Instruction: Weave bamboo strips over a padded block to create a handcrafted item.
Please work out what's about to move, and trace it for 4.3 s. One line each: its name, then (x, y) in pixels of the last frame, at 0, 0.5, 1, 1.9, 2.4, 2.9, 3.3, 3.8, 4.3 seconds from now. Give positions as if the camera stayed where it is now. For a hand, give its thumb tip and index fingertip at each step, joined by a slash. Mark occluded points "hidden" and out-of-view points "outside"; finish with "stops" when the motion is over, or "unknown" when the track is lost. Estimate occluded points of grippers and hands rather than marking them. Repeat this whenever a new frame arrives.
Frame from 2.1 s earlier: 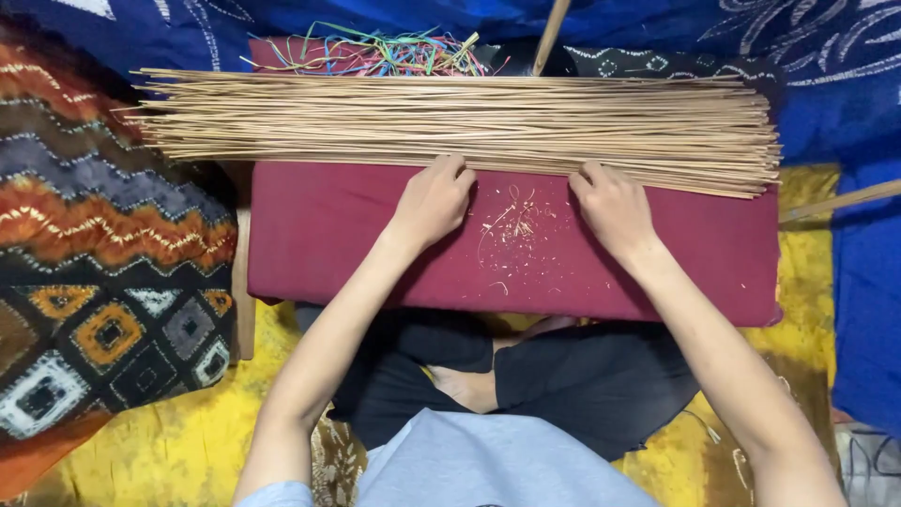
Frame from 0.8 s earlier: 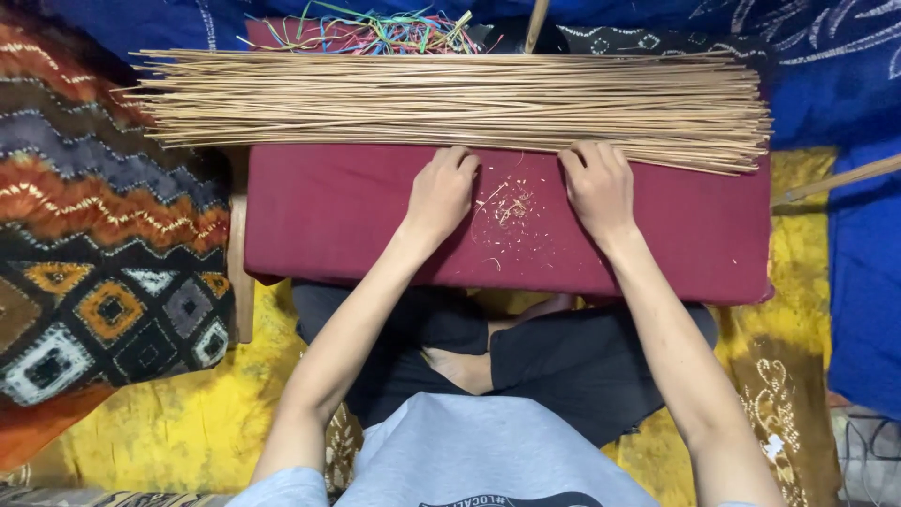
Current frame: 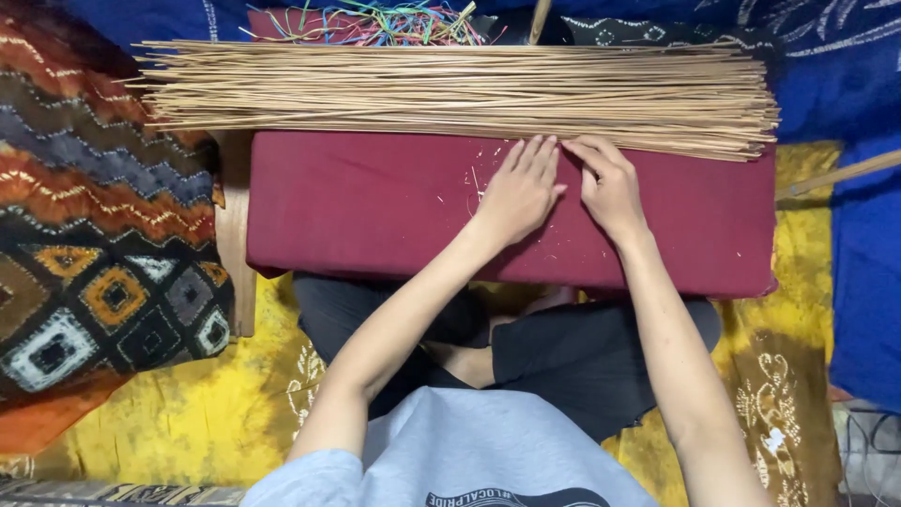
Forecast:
bundle of thin bamboo strips: (458, 92) (453, 90) (462, 94) (468, 83) (469, 81) (470, 83) (465, 78) (466, 70) (467, 70)
left hand: (567, 184)/(556, 152) (571, 198)/(558, 162) (472, 159)/(466, 147) (456, 159)/(455, 149) (453, 171)/(450, 161) (501, 159)/(483, 135) (487, 166)/(476, 145) (487, 137)/(491, 121) (496, 151)/(503, 137)
right hand: (587, 155)/(563, 145) (587, 157)/(563, 145) (541, 169)/(529, 154) (525, 140)/(518, 138) (537, 141)/(524, 132) (536, 142)/(523, 138) (493, 131)/(486, 130) (510, 123)/(495, 111) (508, 111)/(498, 109)

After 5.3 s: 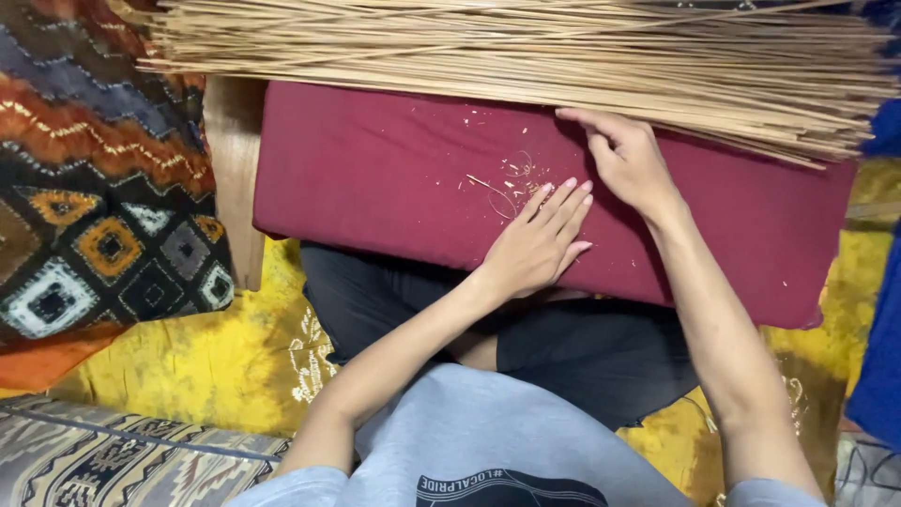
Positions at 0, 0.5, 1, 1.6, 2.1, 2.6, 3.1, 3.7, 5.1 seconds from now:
bundle of thin bamboo strips: (507, 51) (510, 62) (521, 56) (505, 57) (485, 57) stops
small bamboo shavings: (518, 183) (477, 173) (424, 148) stops
left hand: (593, 246)/(592, 197) (546, 211)/(542, 166) (585, 252)/(595, 207) (609, 282)/(625, 243) (602, 260)/(614, 220) (509, 198)/(511, 156) (509, 200)/(511, 160) (599, 233)/(598, 187) (689, 241)/(712, 203)
right hand: (595, 132)/(560, 111) (601, 191)/(575, 160) (610, 192)/(578, 159) (648, 192)/(631, 150) (667, 199)/(656, 159) (504, 218)/(514, 175) (575, 234)/(590, 192) (677, 271)/(704, 236) (672, 291)/(726, 245)

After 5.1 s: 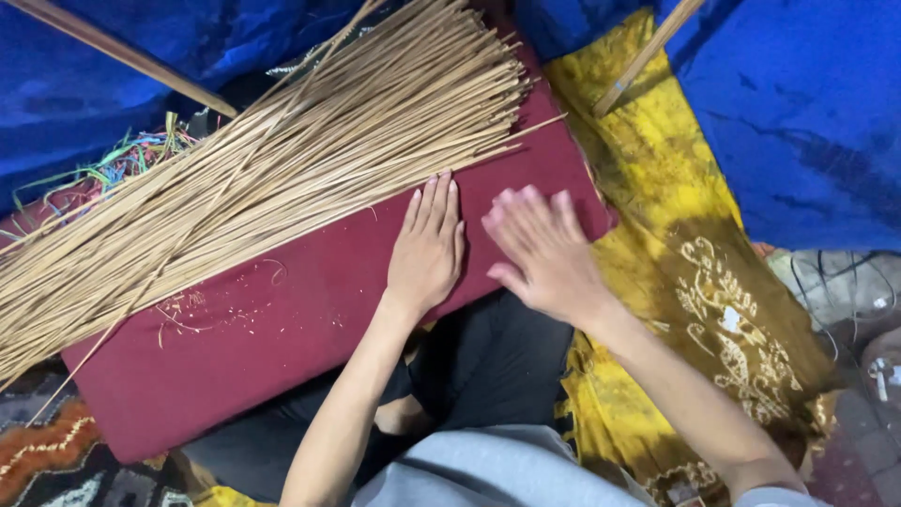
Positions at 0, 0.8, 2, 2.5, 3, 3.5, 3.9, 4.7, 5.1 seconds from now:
bundle of thin bamboo strips: (253, 180) (253, 180) (251, 172) (266, 165) (253, 158) (256, 158) (260, 153) (245, 137) (241, 136)
small bamboo shavings: (190, 307) (190, 307) (190, 307) (190, 307) (190, 307) (190, 307) (111, 334) (112, 342) (105, 386)
left hand: (464, 225)/(457, 184) (465, 229)/(457, 186) (395, 244)/(379, 206) (342, 268)/(306, 239) (325, 259)/(298, 222) (311, 273)/(282, 236) (124, 342)/(80, 353) (283, 283)/(265, 241) (174, 289)/(103, 288)
right hand: (483, 272)/(485, 212) (485, 271)/(502, 193) (389, 199)/(353, 187) (328, 248)/(288, 235) (295, 230)/(249, 219) (297, 232)/(256, 220) (296, 235)/(255, 223) (220, 236)/(176, 230) (220, 233)/(178, 225)

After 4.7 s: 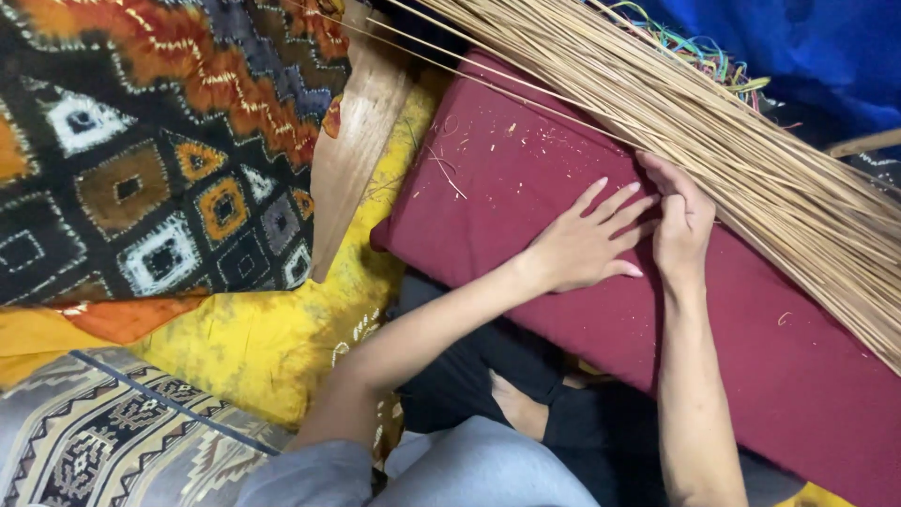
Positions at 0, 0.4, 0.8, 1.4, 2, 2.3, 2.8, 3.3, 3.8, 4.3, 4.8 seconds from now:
bundle of thin bamboo strips: (683, 115) (678, 109) (670, 115) (679, 121) (734, 203) (755, 210) (693, 185) (689, 176) (688, 161) (682, 153) (710, 152)
small bamboo shavings: (465, 152) (417, 172) hidden hidden hidden hidden hidden hidden hidden hidden hidden
left hand: (644, 274)/(652, 223) (569, 182)/(532, 120) (498, 153)/(449, 112) (494, 212)/(477, 158) (622, 291)/(607, 229) (561, 264)/(569, 217) (472, 195)/(445, 147) (584, 245)/(585, 190) (603, 302)/(612, 241) stops
right hand: (667, 199)/(644, 155) (667, 195)/(646, 152) (663, 197)/(638, 160) (663, 198)/(640, 156) (715, 317)/(699, 269) (736, 308)/(729, 262) (715, 311)/(705, 269) (721, 308)/(714, 265) (660, 247)/(639, 216) (629, 223)/(626, 211) (652, 199)/(648, 182)

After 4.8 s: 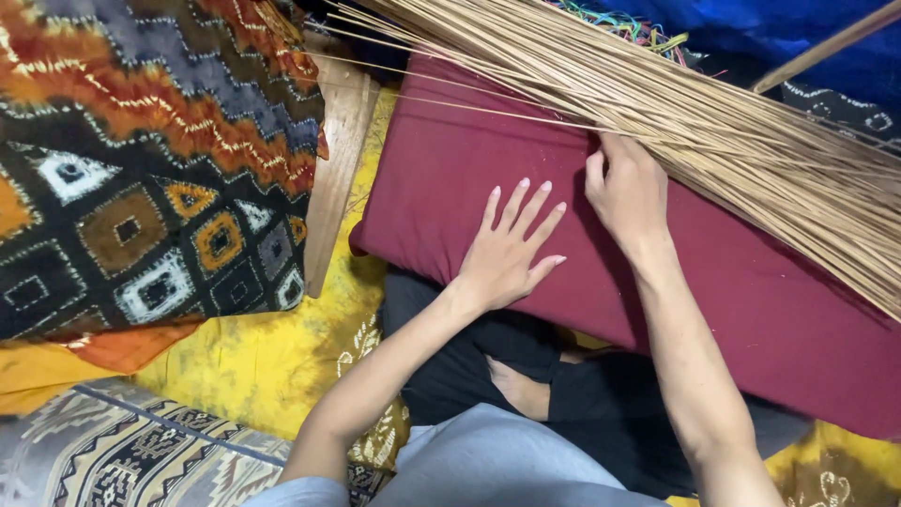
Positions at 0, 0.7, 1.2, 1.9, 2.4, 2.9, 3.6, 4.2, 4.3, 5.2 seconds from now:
bundle of thin bamboo strips: (641, 101) (633, 91) (623, 86) (631, 91) (636, 98) (664, 108) (651, 100) (612, 107) (609, 108) (692, 140)
left hand: (563, 259)/(564, 206) (442, 101)/(381, 111) (422, 77)/(376, 82) (518, 133)/(491, 82) (424, 91)/(356, 97) (449, 121)/(387, 91) (587, 175)/(585, 132) (545, 147)/(541, 124) (545, 147)/(542, 124) (765, 242)/(738, 247)
right hand: (600, 156)/(595, 142) (618, 138)/(599, 136) (616, 139)/(601, 133) (614, 138)/(599, 136) (618, 145)/(602, 144) (642, 167)/(627, 154) (632, 143)/(601, 125) (719, 271)/(725, 262) (748, 294)/(756, 284) (760, 292)/(787, 257)

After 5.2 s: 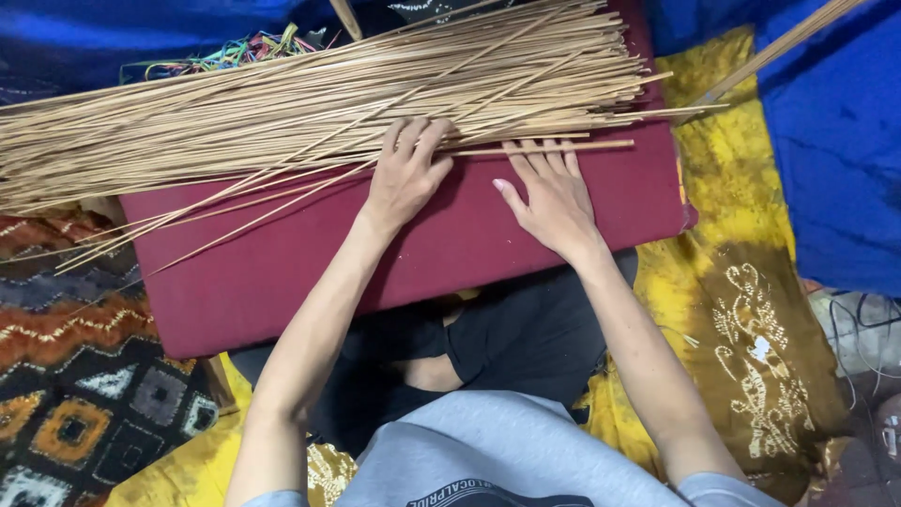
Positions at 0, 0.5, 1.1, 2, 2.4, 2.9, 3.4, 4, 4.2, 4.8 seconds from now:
bundle of thin bamboo strips: (317, 113) (308, 106) (314, 108) (342, 97) (339, 101) (341, 101) (324, 110) (321, 100) stops
left hand: (449, 148)/(441, 163) (420, 148)/(457, 140) (426, 164)/(455, 128) (431, 156)/(452, 127) (431, 160)/(447, 132) (429, 158)/(449, 127) (424, 161)/(453, 130) stops
right hand: (497, 183)/(505, 139) (496, 183)/(504, 138) (716, 158)/(736, 156) (487, 232)/(489, 177) (459, 224)/(464, 169) (534, 208)/(540, 160) (442, 248)/(442, 202) (429, 261)/(419, 213) (655, 163)/(715, 155) (480, 216)/(500, 162)

